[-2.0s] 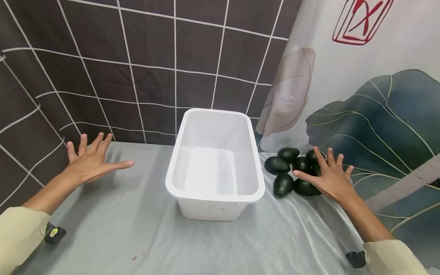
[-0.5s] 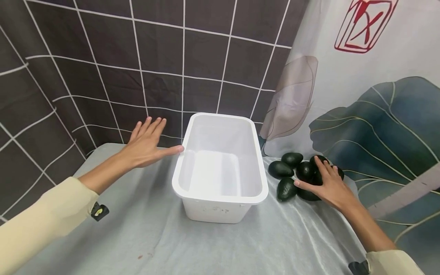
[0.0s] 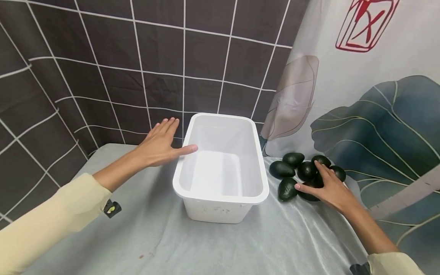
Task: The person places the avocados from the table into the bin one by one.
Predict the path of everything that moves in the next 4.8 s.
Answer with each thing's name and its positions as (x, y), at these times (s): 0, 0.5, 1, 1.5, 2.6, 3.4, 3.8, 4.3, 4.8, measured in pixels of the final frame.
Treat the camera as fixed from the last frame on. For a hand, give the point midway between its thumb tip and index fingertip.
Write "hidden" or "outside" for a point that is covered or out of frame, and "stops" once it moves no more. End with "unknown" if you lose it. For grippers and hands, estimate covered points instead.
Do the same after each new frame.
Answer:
dark green avocado: (309, 192) (309, 192) (309, 192) (309, 192) (312, 192) (315, 186) (315, 180) (312, 173) (311, 169)
left hand: (188, 132) (196, 132) (204, 133) stops
right hand: (313, 173) (314, 177) (313, 183) (312, 190) (315, 192) (321, 186) (320, 180) (320, 174) (316, 169)

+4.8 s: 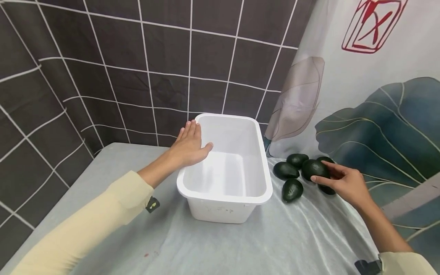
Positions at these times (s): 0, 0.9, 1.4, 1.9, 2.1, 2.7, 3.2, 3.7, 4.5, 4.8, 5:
dark green avocado: (316, 170) (307, 165) (302, 161) (300, 157) (298, 156) (294, 149) (289, 145) (287, 141) (284, 137) (281, 135) (278, 133)
right hand: (321, 170) (312, 165) (309, 161) (305, 158) (303, 156) (299, 150) (293, 144) (291, 140) (287, 137) (284, 134) (282, 132)

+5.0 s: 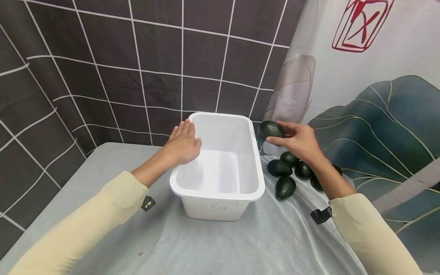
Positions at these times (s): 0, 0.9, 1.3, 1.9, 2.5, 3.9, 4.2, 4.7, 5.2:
dark green avocado: (271, 131) (263, 122) (260, 119) (257, 118) (250, 115) (232, 158) stops
right hand: (275, 131) (267, 123) (263, 119) (259, 117) (251, 116) (242, 119) (246, 119) (255, 124) (260, 130)

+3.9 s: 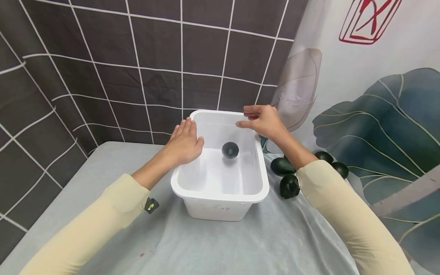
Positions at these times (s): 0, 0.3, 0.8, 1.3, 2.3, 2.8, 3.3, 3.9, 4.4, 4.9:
right hand: (244, 116) (248, 117) (258, 122) (263, 128) (276, 139) (281, 145) (284, 149) (288, 155) (289, 160) (290, 162)

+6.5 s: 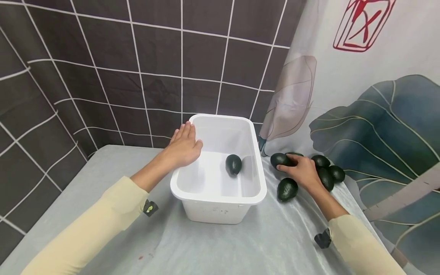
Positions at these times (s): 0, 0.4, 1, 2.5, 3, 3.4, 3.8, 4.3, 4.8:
dark green avocado: (282, 161) (282, 159) (280, 153) (276, 138) (276, 134) (273, 131) (272, 130) (272, 127) (272, 125)
right hand: (286, 160) (285, 157) (283, 152) (280, 137) (280, 133) (278, 129) (277, 127) stops

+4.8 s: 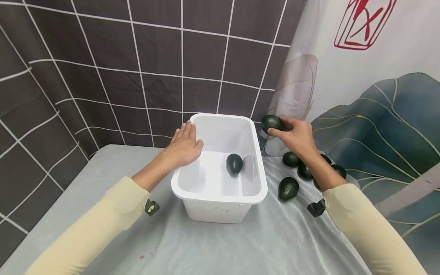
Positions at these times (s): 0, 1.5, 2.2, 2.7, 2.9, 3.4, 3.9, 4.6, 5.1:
dark green avocado: (273, 125) (266, 118) (261, 117) (252, 117) (249, 118) (244, 121) (239, 123) (208, 150) (208, 150)
right hand: (277, 123) (271, 116) (265, 115) (257, 116) (254, 117) (248, 119) (244, 121) (242, 124) (246, 123)

